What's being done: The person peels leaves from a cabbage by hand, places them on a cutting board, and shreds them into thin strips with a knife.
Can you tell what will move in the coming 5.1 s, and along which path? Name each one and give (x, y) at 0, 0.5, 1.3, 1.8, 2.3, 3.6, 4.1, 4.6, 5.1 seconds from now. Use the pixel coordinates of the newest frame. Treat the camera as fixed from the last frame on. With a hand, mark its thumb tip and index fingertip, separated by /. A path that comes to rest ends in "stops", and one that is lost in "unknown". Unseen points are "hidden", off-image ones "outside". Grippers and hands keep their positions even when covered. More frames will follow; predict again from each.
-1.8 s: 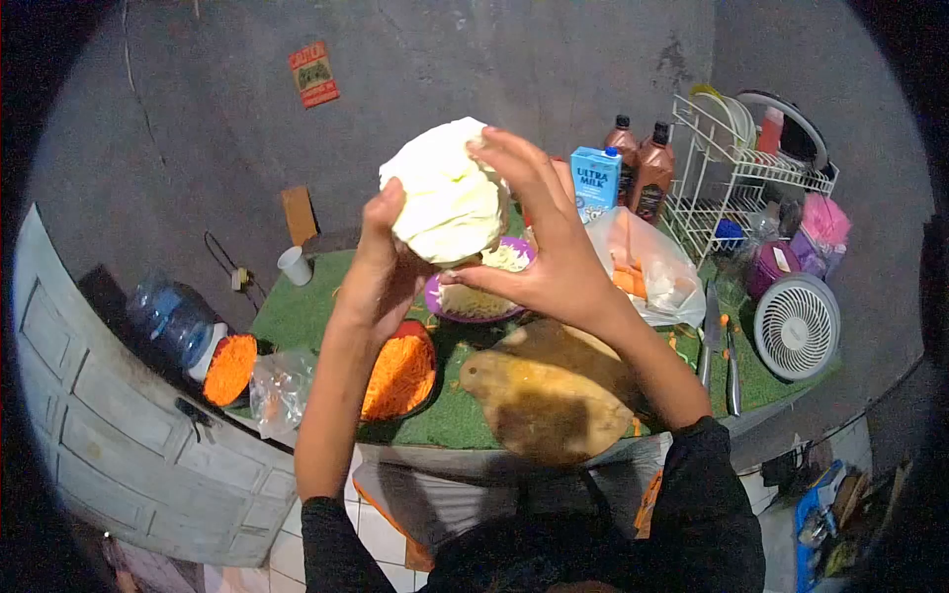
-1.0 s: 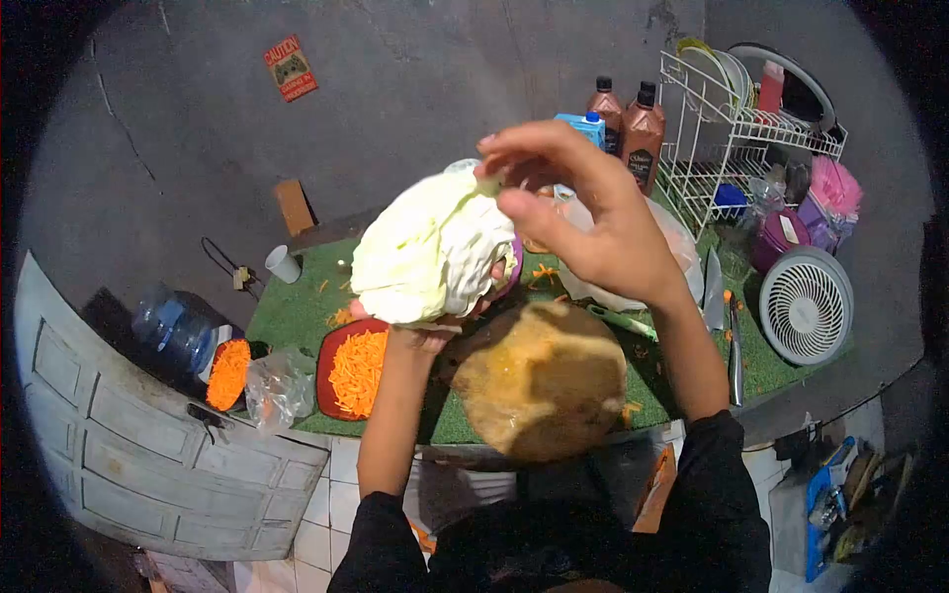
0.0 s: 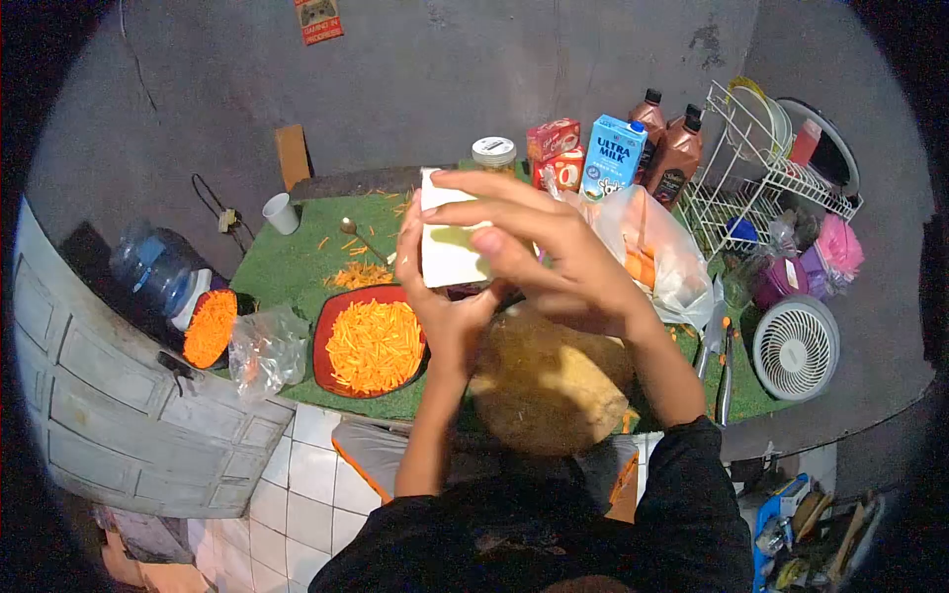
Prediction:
pale cabbage wedge: (457, 234) (414, 269) (452, 294) (463, 296) (400, 309) (444, 301) (479, 296) (489, 289) (420, 269)
pale cabbage leaf: hidden (548, 209) (565, 376) stops
left hand: (511, 265)/(410, 219) (486, 301)/(362, 254) (485, 327)/(400, 272) (492, 311)/(443, 268) (396, 312)/(430, 284) (449, 353)/(416, 261) (496, 309)/(448, 260) (523, 319)/(472, 257) (443, 286)/(385, 233)
right hand: (471, 247)/(435, 224) (584, 139)/(548, 141) (547, 305)/(562, 247) (460, 329)/(449, 307) (469, 260)/(444, 228) (484, 376)/(494, 309) (452, 352)/(473, 255) (499, 295)/(494, 243) (600, 337)/(622, 253)

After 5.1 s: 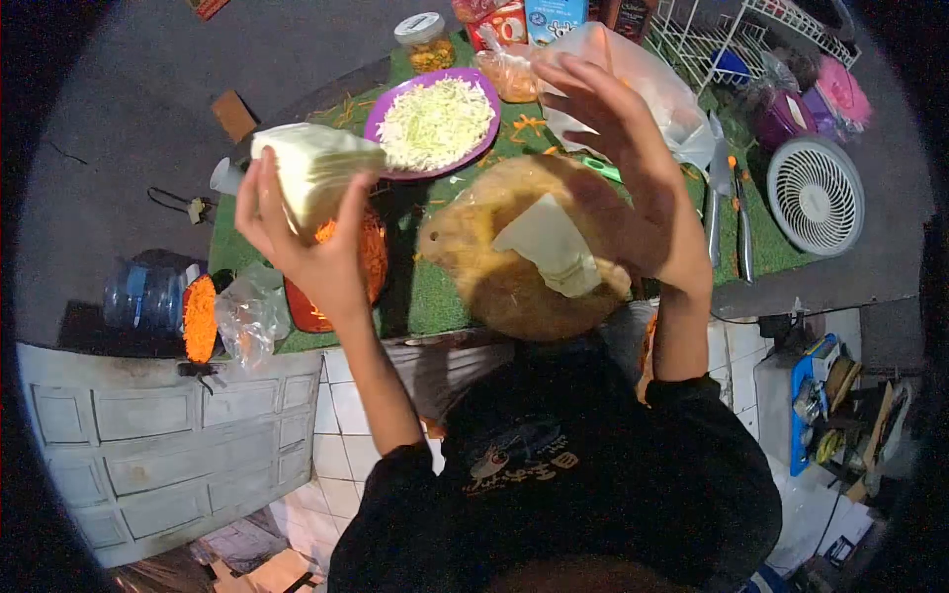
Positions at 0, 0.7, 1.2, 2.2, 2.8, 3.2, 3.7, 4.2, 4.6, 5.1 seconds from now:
pale cabbage wedge: (313, 170) (283, 121) (330, 151) stops
pale cabbage leaf: (552, 245) (552, 245) (552, 245) (553, 261) (556, 267) (555, 271) (558, 266) (555, 280) (559, 276) (564, 265)
left hand: (364, 179)/(269, 149) (261, 120)/(278, 119) (334, 149)/(320, 133) (520, 242)/(513, 232) (512, 272)/(518, 254) (524, 252)/(511, 246) (531, 252)/(533, 231) (530, 286)/(540, 261) (530, 280)/(544, 251) (542, 260)/(549, 247)
right hand: (554, 182)/(559, 64) (688, 226)/(686, 191) (655, 245)/(650, 216) (563, 233)/(555, 222) (597, 252)/(565, 236) (569, 243)/(569, 235) (572, 244)/(563, 227) (584, 270)/(582, 262) (586, 259)/(574, 237) (585, 261)/(582, 242)

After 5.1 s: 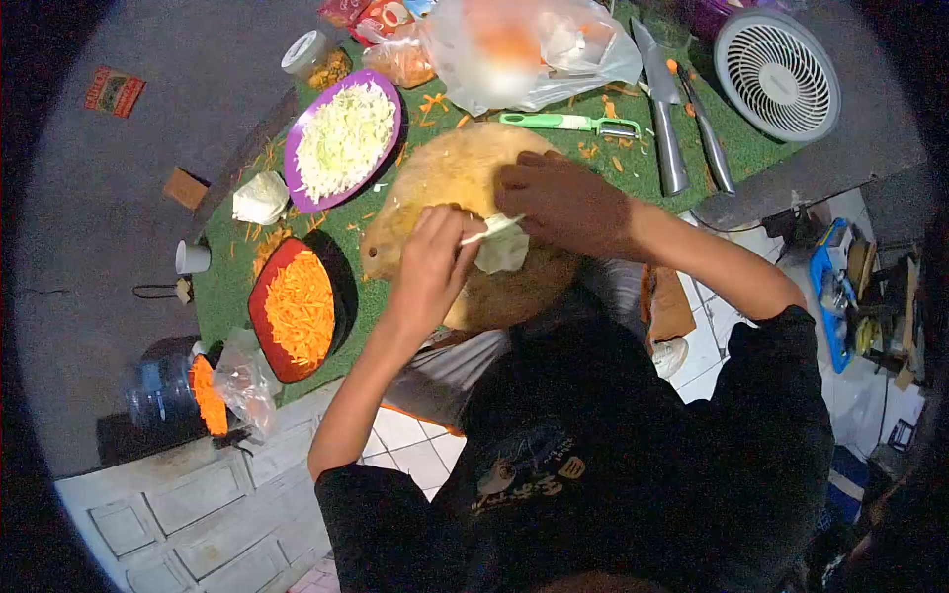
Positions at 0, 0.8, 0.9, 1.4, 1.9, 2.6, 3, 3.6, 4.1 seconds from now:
pale cabbage leaf: (501, 242) (494, 252) (490, 254) (488, 273) (480, 283) (454, 287) (449, 271) (467, 273) (487, 267)
left hand: (474, 244)/(475, 229) (480, 251)/(475, 214) (474, 258)/(474, 223) (465, 284)/(483, 259) (475, 271)/(457, 201) (471, 288)/(474, 249) (473, 271)/(466, 232) (482, 281)/(471, 244) (481, 280)/(476, 246)
right hand: (525, 229)/(514, 210) (527, 245)/(518, 216) (528, 247)/(519, 218) (535, 270)/(529, 247) (516, 272)/(515, 254) (508, 283)/(505, 269) (494, 261)/(481, 238) (494, 272)/(505, 248) (522, 270)/(504, 245)

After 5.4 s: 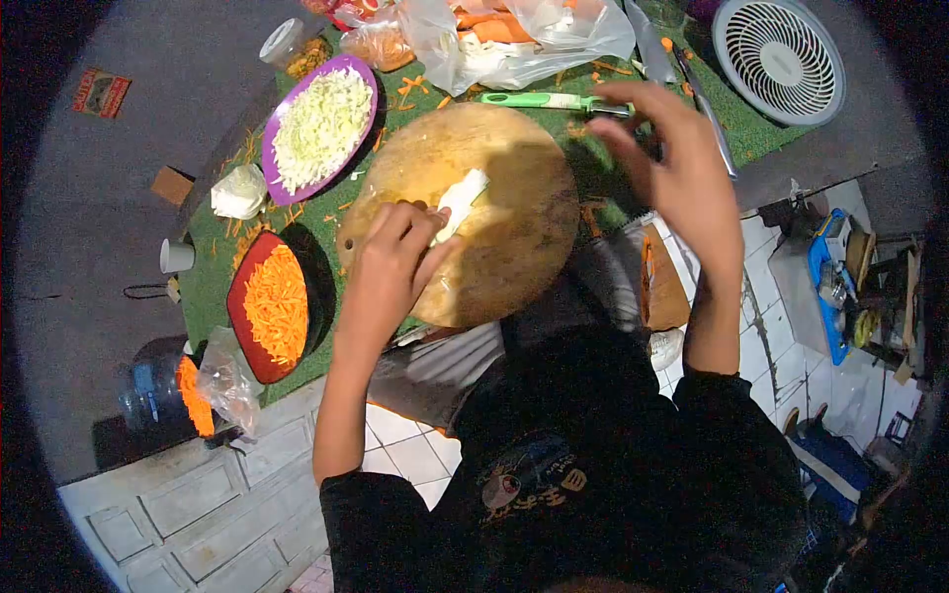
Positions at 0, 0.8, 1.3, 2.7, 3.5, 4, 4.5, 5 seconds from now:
large steel kitchen knife: (654, 62) (671, 105) (504, 147) (482, 205) (481, 198) (477, 192) (482, 202) (472, 195)
left hand: (446, 244)/(441, 220) (462, 241)/(456, 219) (465, 224)/(451, 215) (467, 236)/(454, 219) (479, 229)/(465, 216) stops
right hand: (603, 131)/(606, 93) (671, 185)/(684, 135) (552, 233)/(561, 205) (510, 265)/(513, 233) (525, 269)/(506, 225) (509, 255)/(489, 217) (533, 284)/(514, 238) (519, 277)/(497, 238)

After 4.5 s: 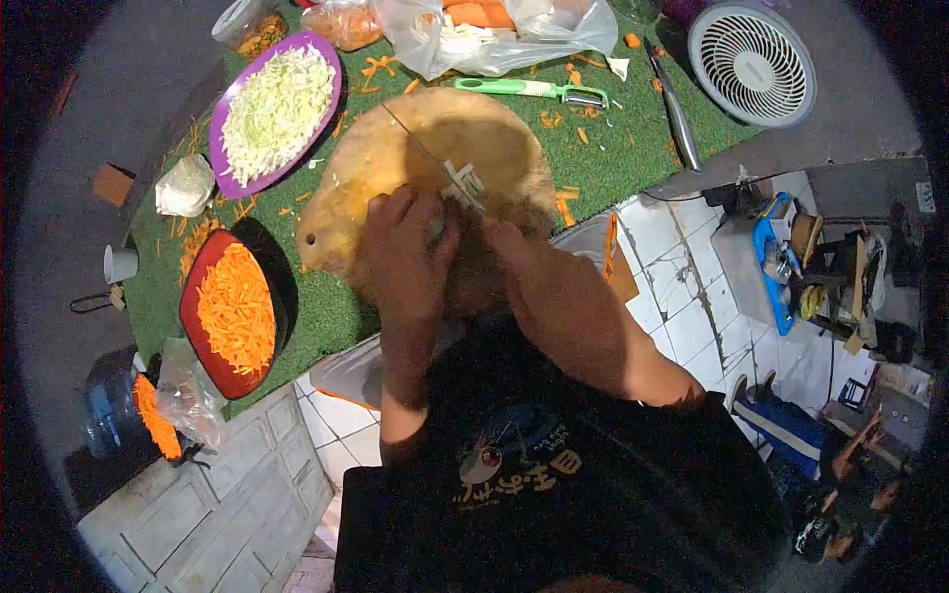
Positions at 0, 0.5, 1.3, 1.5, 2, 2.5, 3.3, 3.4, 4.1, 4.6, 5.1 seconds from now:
pale cabbage leaf: (448, 203) (444, 206) (452, 199) (448, 196) (457, 185) (458, 186) (461, 190) (461, 192) stops
large steel kitchen knife: (466, 194) (454, 186) (448, 187) (448, 187) (449, 192) (441, 189) (445, 193) (446, 194) (445, 193) (438, 198) (439, 201)
left hand: (452, 224)/(437, 205) (454, 222)/(433, 205) (452, 225)/(442, 199) (450, 226)/(437, 204) (447, 238)/(437, 205) (442, 238)/(436, 203) (444, 240)/(435, 217) (440, 240)/(430, 221) (448, 238)/(436, 219) (441, 245)/(431, 232) (442, 247)/(433, 229)
right hand: (519, 277)/(498, 231) (503, 270)/(479, 231) (502, 270)/(473, 229) (498, 271)/(470, 229) (495, 276)/(471, 232) (479, 268)/(460, 236) (473, 270)/(461, 237) (482, 283)/(468, 248) (473, 284)/(460, 252) (457, 277)/(447, 246) (461, 281)/(454, 252)

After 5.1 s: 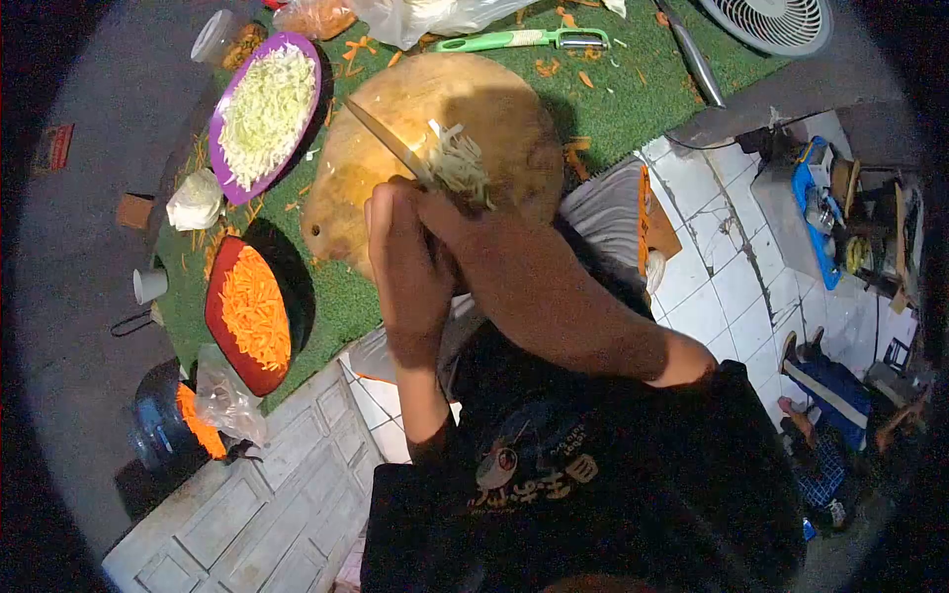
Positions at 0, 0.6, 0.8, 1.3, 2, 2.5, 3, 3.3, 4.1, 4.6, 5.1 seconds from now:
pale cabbage leaf: (457, 163) (456, 169) (457, 167) (433, 174) (419, 178) (419, 188) (417, 184) (433, 182) (440, 176) stops
large steel kitchen knife: (423, 172) (421, 180) (418, 181) (394, 184) (389, 205) (398, 212) (405, 211) (403, 227) (402, 209) stops
left hand: (441, 220)/(428, 201) (434, 225)/(425, 210) (428, 232)/(424, 209) (422, 227)/(407, 213) (433, 241)/(425, 232) (417, 235)/(399, 225) (414, 240)/(412, 236) (427, 234)/(417, 225) (424, 243)/(406, 233) stops
right hand: (460, 255)/(447, 224) (464, 265)/(448, 238) (460, 266)/(440, 237) (460, 261)/(435, 221) (438, 256)/(434, 231) (460, 273)/(452, 246) (452, 259)/(444, 223) (460, 283)/(448, 251) (478, 287)/(445, 246) (465, 287)/(434, 238) (446, 284)/(413, 240)

